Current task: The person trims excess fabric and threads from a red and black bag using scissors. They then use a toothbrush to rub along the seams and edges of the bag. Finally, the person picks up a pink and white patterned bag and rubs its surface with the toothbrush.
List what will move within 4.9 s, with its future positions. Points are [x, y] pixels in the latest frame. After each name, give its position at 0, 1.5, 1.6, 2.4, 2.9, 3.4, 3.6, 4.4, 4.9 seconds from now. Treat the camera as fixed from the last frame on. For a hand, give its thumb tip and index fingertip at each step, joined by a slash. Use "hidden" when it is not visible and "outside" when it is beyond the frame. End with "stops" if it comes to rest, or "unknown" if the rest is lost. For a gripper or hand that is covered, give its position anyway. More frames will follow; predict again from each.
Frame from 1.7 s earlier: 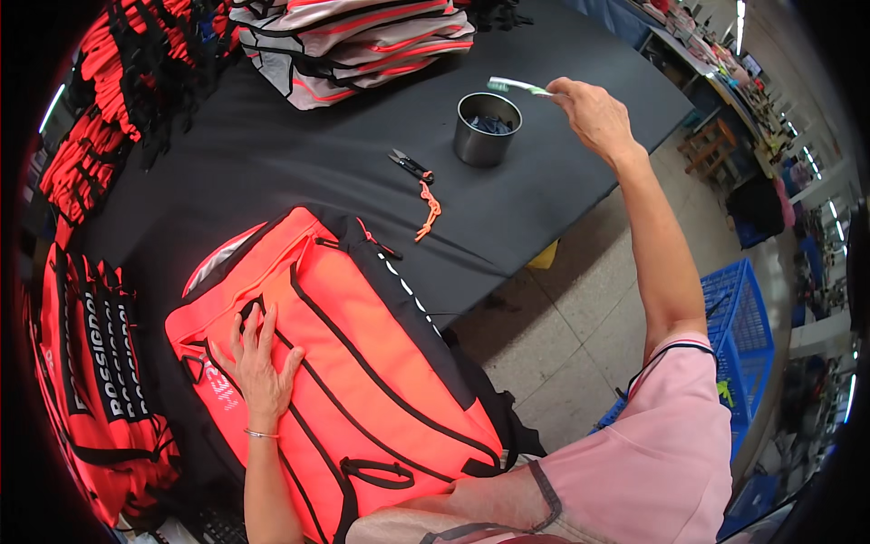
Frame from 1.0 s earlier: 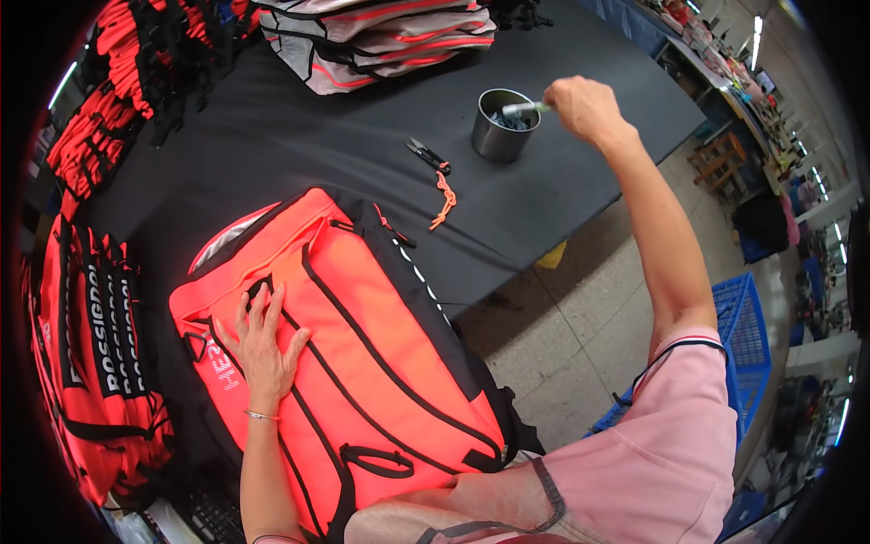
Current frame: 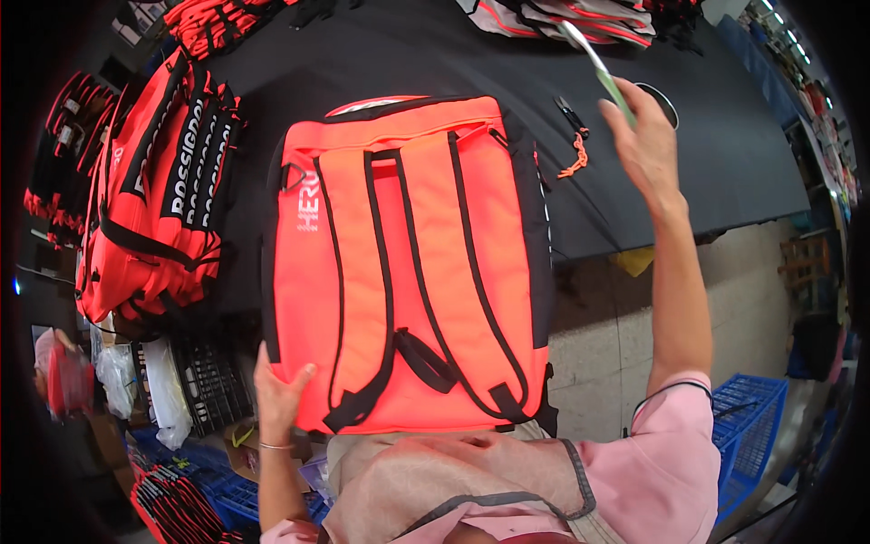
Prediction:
green and white toothbrush: [604, 73] [509, 182] [508, 199] [487, 187] [468, 178] [518, 208] [488, 189] [442, 167] [427, 163]
red and black backpack: [408, 265] [373, 263] [373, 263] [372, 260] [375, 257] [375, 259] [373, 256] [362, 260] [362, 252]
left hand: [308, 366]/[284, 334] [428, 255]/[451, 220] [430, 255]/[453, 221] [432, 256]/[455, 222] [431, 258]/[456, 222] [428, 258]/[453, 222] [432, 258]/[454, 222] [368, 221]/[375, 180] [369, 223]/[376, 184]
right hand: [608, 101]/[613, 82] [539, 196]/[523, 173] [543, 217]/[519, 192] [525, 203]/[501, 183] [515, 199]/[488, 177] [558, 231]/[532, 199] [523, 210]/[504, 185] [480, 184]/[448, 162] [456, 172]/[430, 157]

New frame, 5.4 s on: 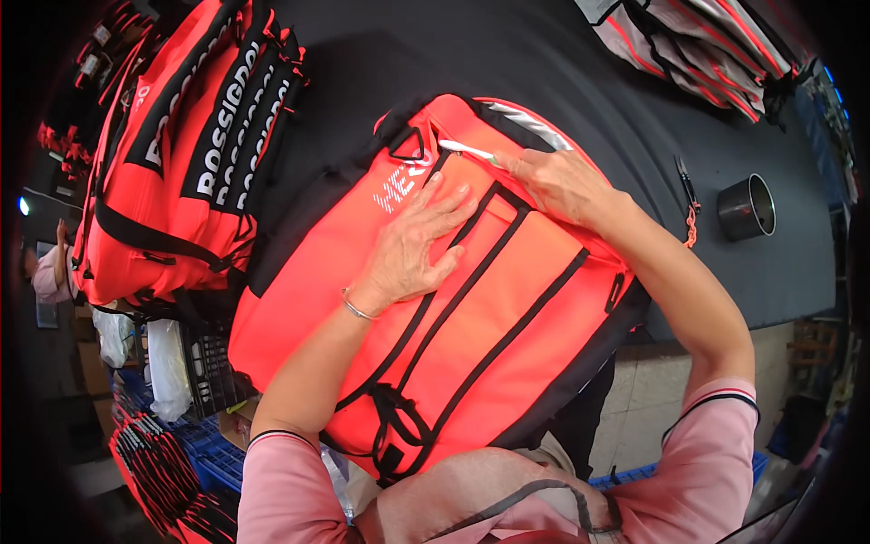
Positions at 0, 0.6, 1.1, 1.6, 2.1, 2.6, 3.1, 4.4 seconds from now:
green and white toothbrush: [491, 158] [518, 176] [506, 166] [533, 179] [486, 154] [498, 159] [490, 156] [599, 168]
red and black backpack: [438, 283] [430, 282] [436, 278] [448, 273] [441, 271] [439, 271] [441, 267] [464, 307]
left hand: [455, 250]/[474, 204] [455, 253]/[474, 208] [452, 251]/[473, 207] [451, 251]/[473, 207] [451, 253]/[474, 207] [452, 253]/[473, 208] [446, 252]/[469, 209] [481, 190]/[469, 161]
right hand: [530, 187]/[504, 161] [553, 197]/[526, 169] [543, 188]/[518, 166] [574, 213]/[551, 182] [532, 179]/[499, 155] [544, 185]/[515, 160] [537, 185]/[509, 162] [584, 220]/[584, 178]

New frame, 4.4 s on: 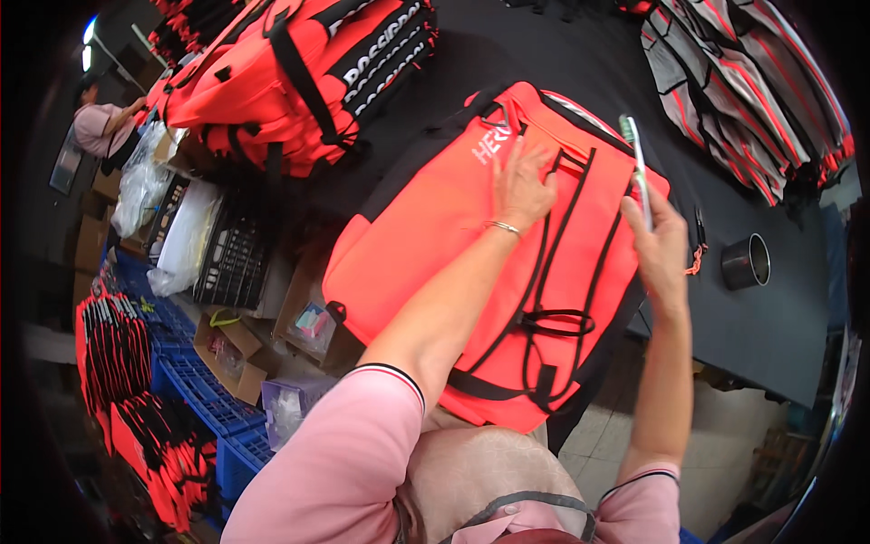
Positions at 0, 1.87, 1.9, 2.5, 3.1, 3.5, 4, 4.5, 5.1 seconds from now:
green and white toothbrush: [640, 174] [466, 158] [466, 159] [476, 155] [494, 156] [492, 156] [505, 142] [487, 142] [709, 176]
red and black backpack: [510, 258] [499, 264] [499, 265] [497, 266] [484, 277] [487, 288] [510, 267] [517, 268] [525, 267]
left hand: [550, 177]/[546, 155] [386, 215]/[398, 225] [384, 225]/[397, 234] [410, 261]/[396, 246] [412, 318]/[408, 284] [423, 327]/[409, 309] [421, 329]/[408, 299] [426, 351]/[418, 318] [391, 312]/[369, 270]
right hand: [623, 204]/[629, 181] [425, 214]/[468, 168] [425, 214]/[468, 168] [433, 202]/[472, 168] [456, 173]/[483, 166] [459, 172]/[483, 166] [475, 156]/[487, 172] [469, 161]/[481, 186] [673, 195]/[659, 204]

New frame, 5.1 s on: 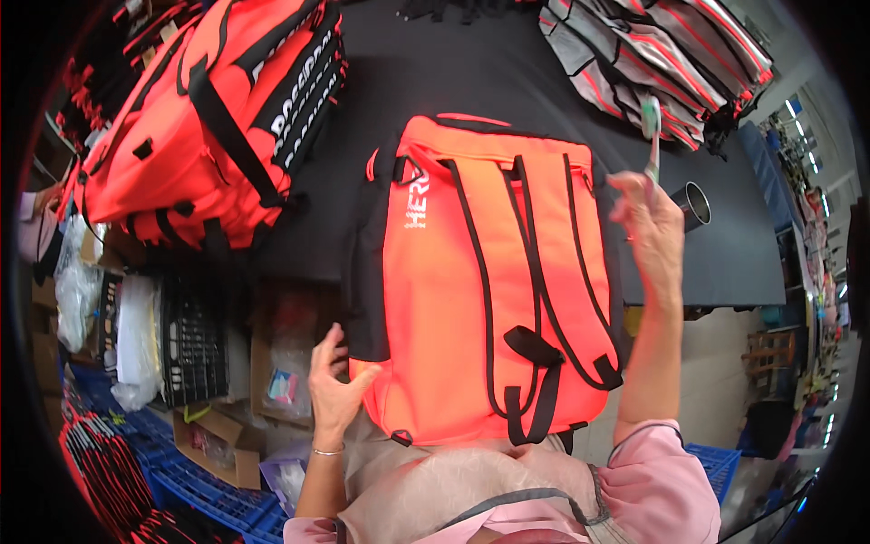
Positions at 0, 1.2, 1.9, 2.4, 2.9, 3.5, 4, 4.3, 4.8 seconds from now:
green and white toothbrush: [654, 156] hidden outside outside hidden hidden hidden [529, 157] [663, 179]
red and black backpack: [489, 279] hidden [184, 77] [232, 52] stops
pink and white patterned bag: hidden hidden hidden outside [715, 20] [690, 30] [810, 115] [731, 112] [525, 168]

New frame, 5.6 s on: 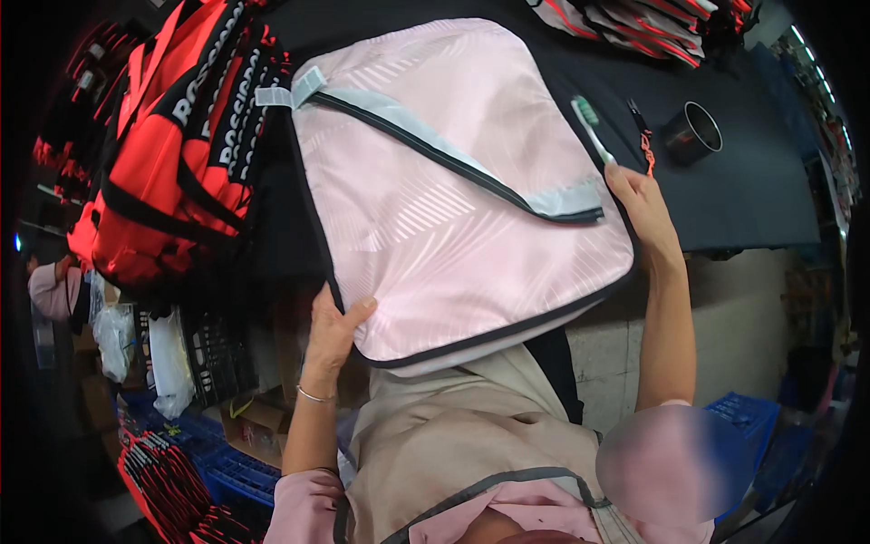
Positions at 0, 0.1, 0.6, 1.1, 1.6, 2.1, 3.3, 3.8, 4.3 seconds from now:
green and white toothbrush: [604, 154] [617, 173] [664, 115] [558, 50] [537, 64] [538, 114] [723, 117] [709, 145] [723, 153]
pink and white patterned bag: [455, 193] [454, 205] [482, 223] [443, 212] [433, 247] [442, 238] [520, 212] [488, 213] [480, 218]
left hand: [372, 302]/[361, 271] [378, 320]/[366, 285] [475, 405]/[477, 376] [407, 227]/[405, 216] [433, 231]/[436, 221] [343, 263]/[313, 234] [463, 147]/[471, 132] [424, 153]/[413, 141] [397, 104]/[370, 79]
right hand: [607, 168]/[607, 192] [616, 204]/[619, 219] [665, 146]/[669, 134] [579, 67]/[575, 51] [543, 88]/[552, 68] [524, 139]/[532, 124] [731, 135]/[727, 125] [715, 142]/[713, 139] [735, 161]/[730, 156]

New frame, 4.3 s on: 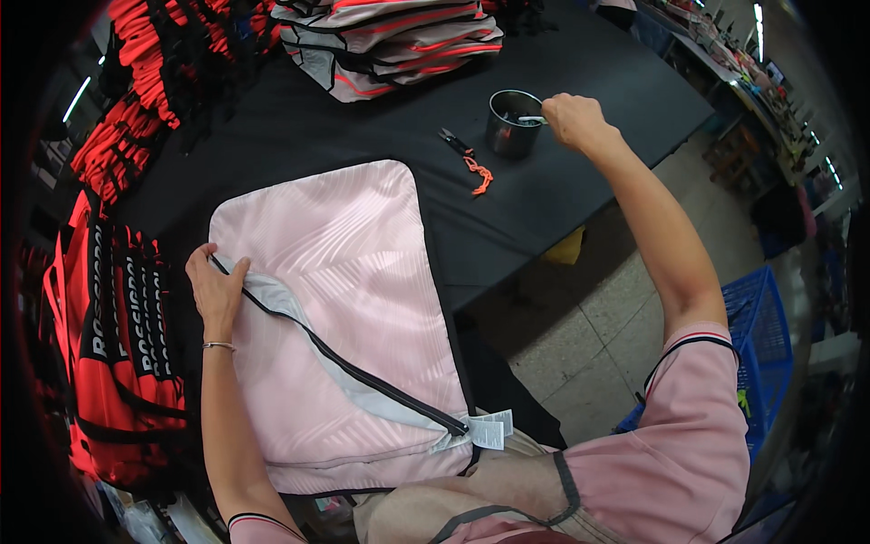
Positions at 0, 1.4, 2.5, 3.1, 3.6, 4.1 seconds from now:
green and white toothbrush: [544, 118] [267, 277] [351, 320] [358, 348] [404, 389] [442, 402]
pink and white patterned bag: [340, 329] [323, 332] [341, 337] [335, 343] [345, 356] [350, 365]
left hand: [240, 264]/[212, 251] [245, 307]/[241, 285] [245, 312]/[214, 283] [292, 341]/[291, 336] [334, 399]/[341, 396] [347, 405]/[354, 397]
right hand: [558, 117]/[553, 115] [281, 277]/[276, 271] [382, 335]/[366, 319] [392, 370]/[372, 344] [440, 408]/[414, 385] [480, 413]/[454, 396]

